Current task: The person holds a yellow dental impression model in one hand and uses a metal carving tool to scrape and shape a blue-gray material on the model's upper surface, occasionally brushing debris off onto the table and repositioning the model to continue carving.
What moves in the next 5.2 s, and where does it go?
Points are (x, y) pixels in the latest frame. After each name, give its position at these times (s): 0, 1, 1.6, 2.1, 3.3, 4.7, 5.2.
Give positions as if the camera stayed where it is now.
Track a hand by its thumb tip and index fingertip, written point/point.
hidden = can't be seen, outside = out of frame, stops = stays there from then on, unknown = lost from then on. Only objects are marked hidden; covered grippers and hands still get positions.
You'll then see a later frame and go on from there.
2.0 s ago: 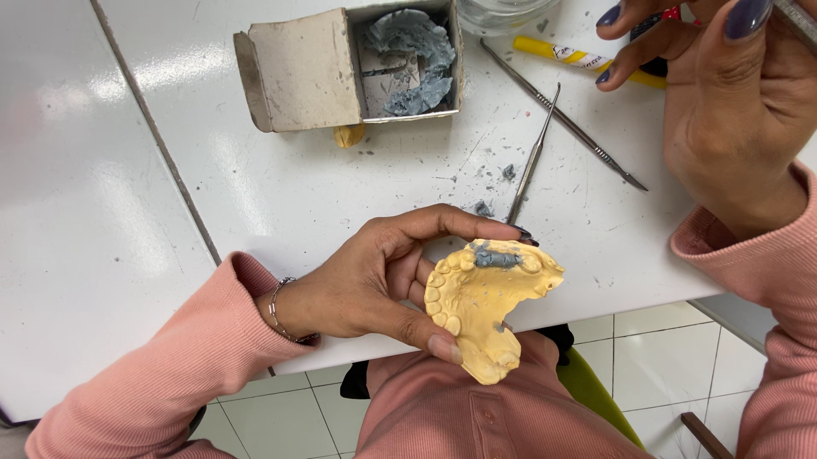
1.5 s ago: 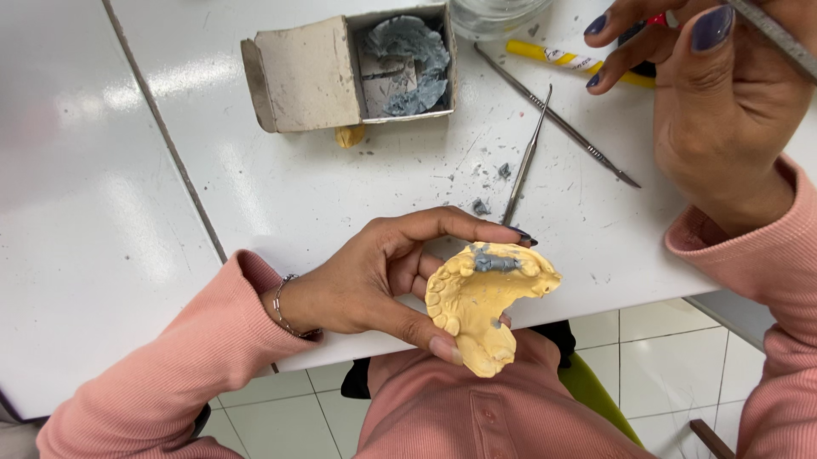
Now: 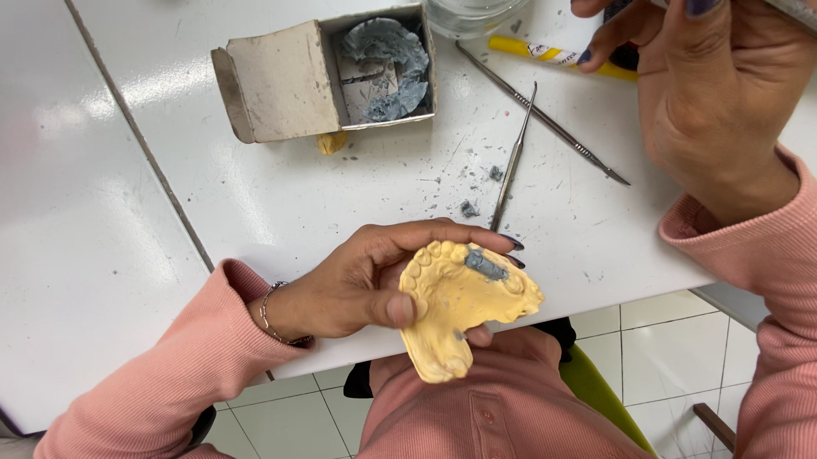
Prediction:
yellow dental model: (460, 301) (411, 274) (453, 258) (466, 260) (468, 264) (474, 268) (483, 368)
metal carving tool: (792, 11) (783, 15) (662, 151) (641, 185) (635, 200) (657, 166) (647, 125)
left hand: (406, 302)/(497, 242) (383, 210)/(487, 208) (396, 286)/(439, 162) (432, 301)/(437, 155) (437, 304)/(441, 164) (444, 310)/(446, 167) (434, 398)/(485, 311)
right hand: (660, 38)/(625, 48) (626, 54)/(615, 46) (623, 159)/(599, 138) (614, 199)/(594, 180) (578, 217)/(565, 212) (696, 191)/(654, 149) (581, 141)/(579, 129)

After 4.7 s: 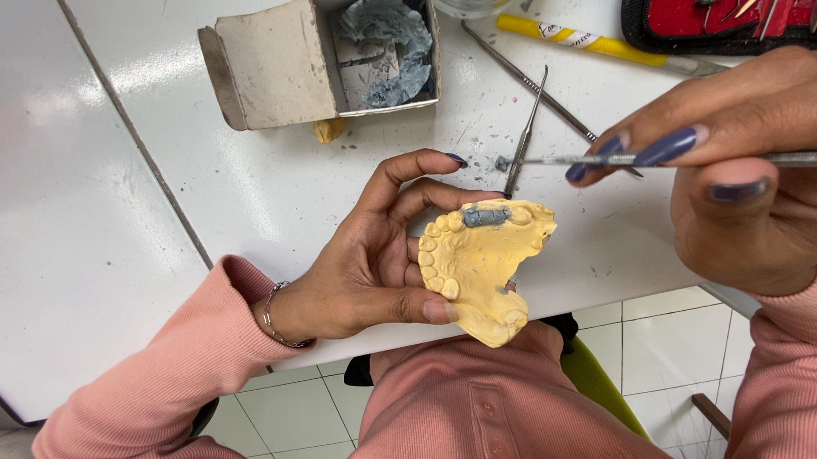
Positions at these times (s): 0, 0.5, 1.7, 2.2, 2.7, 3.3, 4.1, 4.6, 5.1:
yellow dental model: (480, 264) (488, 369) (483, 305) (475, 335) (463, 364) (476, 307) (471, 262) stops
metal carving tool: (683, 159) (674, 113) hidden (654, 47) (618, 61) (784, 29) (650, 195) (644, 215) (644, 217)
left hand: (448, 308)/(451, 156) (436, 399)/(491, 309) (436, 338)/(471, 239) (425, 375)/(473, 280) (406, 395)/(463, 313) (426, 343)/(462, 249) (432, 298)/(451, 159) stops
right hand: (728, 188)/(679, 140) (600, 131)/(597, 117) (662, 37)/(640, 61) (671, 31)/(631, 77) (598, 61)/(577, 91) (693, 29)/(659, 41) (649, 208)/(615, 194) (634, 226)/(603, 217) (628, 225)/(596, 223)

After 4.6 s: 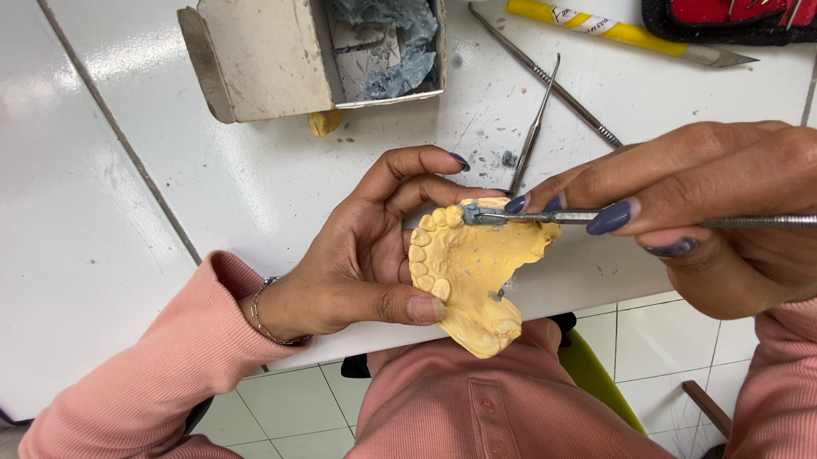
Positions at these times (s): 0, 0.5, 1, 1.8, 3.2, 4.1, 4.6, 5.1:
yellow dental model: (475, 266) (476, 268) (476, 269) (476, 270) (455, 254) (432, 285) (423, 286) (424, 285)
metal carving tool: (664, 221) (663, 223) (664, 225) (667, 228) hidden outside outside outside
left hand: (433, 304)/(456, 157) (436, 306)/(456, 159) (436, 308)/(456, 162) (437, 307)/(456, 162) (404, 227)/(471, 196) (387, 246)/(459, 238) (379, 237)/(458, 240) (378, 241)/(463, 233)
right hand: (653, 233)/(619, 222) (646, 231)/(610, 227) (645, 230)/(622, 227) (646, 230)/(621, 228) (686, 55)/(655, 55) (668, 41)/(643, 39) (669, 40)/(645, 34) (673, 27)/(648, 23)

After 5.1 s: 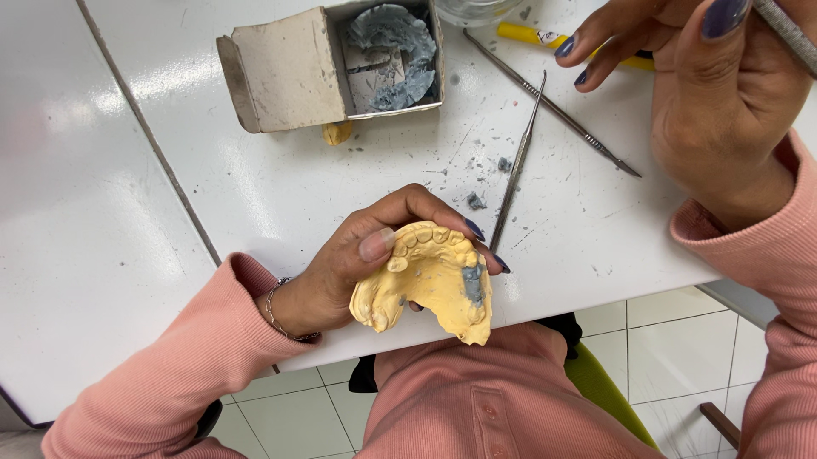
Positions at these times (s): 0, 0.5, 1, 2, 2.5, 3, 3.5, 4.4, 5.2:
yellow dental model: (425, 278) (371, 295) (373, 291) (451, 247) (459, 225) (454, 225) stops
metal carving tool: (781, 28) (603, 85) (589, 82) (628, 127) (655, 158) (637, 195) (623, 194) (622, 206) (619, 210)
left hand: (383, 234)/(462, 232) (326, 245)/(416, 269) (328, 238)/(414, 265) (371, 264)/(436, 185) (403, 253)/(454, 150) (403, 249)/(469, 166) (397, 249)/(467, 168) stops
right hand: (640, 43)/(622, 41) (549, 135)/(534, 142) (537, 131)/(527, 138) (638, 52)/(631, 48) (659, 164)/(630, 134) (607, 208)/(582, 198) (603, 206)/(579, 191) (600, 218)/(580, 206) (598, 217)/(577, 206)

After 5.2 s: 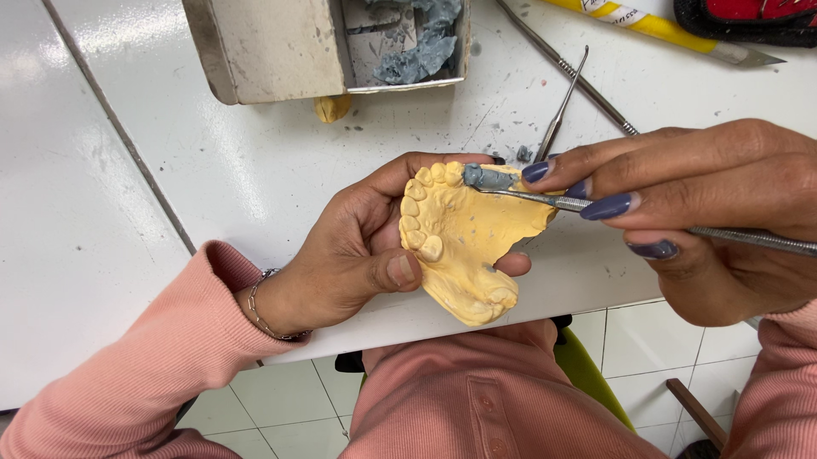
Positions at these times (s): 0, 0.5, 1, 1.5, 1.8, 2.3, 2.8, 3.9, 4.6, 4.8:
yellow dental model: (468, 235) (469, 235) (489, 235) (501, 256) (503, 265) (500, 293) (486, 304) (458, 267) (454, 277) (428, 284)
metal carving tool: (664, 224) (663, 218) (784, 24) outside outside outside hidden outside (706, 51) (693, 51)
left hand: (410, 267)/(482, 166) (413, 267)/(484, 166) (447, 280)/(492, 163) (462, 306)/(516, 181) (464, 313)/(517, 192) (455, 328)/(519, 208) (412, 317)/(496, 233) (411, 211)/(511, 199) (415, 235)/(515, 219) (411, 221)/(495, 270)
right hand: (639, 233)/(611, 215) (657, 236)/(619, 207) outside/(736, 119) (814, 67)/(726, 69) (796, 47)/(713, 54) (789, 35)/(709, 44) (787, 28)/(707, 43) (795, 25)/(713, 45) (784, 2)/(697, 58) (746, 6)/(684, 56)

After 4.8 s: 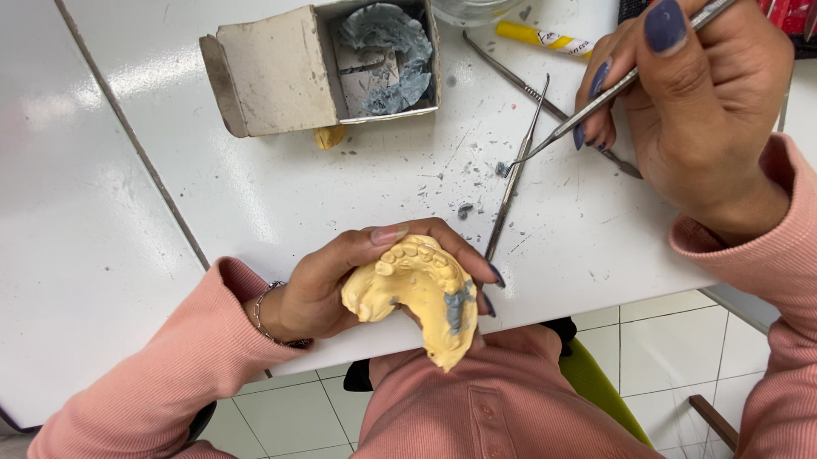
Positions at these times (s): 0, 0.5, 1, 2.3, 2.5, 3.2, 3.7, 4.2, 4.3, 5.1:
yellow dental model: (416, 288) (411, 292) (427, 266) (379, 240) (378, 243) (375, 248) (405, 239) (428, 253) (432, 257) (387, 236)
metal carving tool: (634, 74) (614, 79) (780, 30) (689, 122) (684, 122) (674, 128) hidden hidden hidden (640, 79)
left hand: (398, 231)/(479, 275) (398, 230)/(473, 275) (391, 214)/(486, 234) (297, 181)/(433, 197) (298, 180)/(436, 205) (296, 178)/(435, 213) (299, 205)/(447, 194) (328, 256)/(448, 186) (337, 275)/(443, 193) (289, 227)/(413, 181)
right hand: (668, 36)/(631, 78) (627, 60)/(608, 89) (740, 44)/(686, 61) (670, 132)/(639, 120) (629, 138)/(614, 129) (613, 139)/(603, 130) (670, 59)/(642, 65) (631, 59)/(615, 64) (648, 67)/(626, 69) (593, 97)/(590, 101)

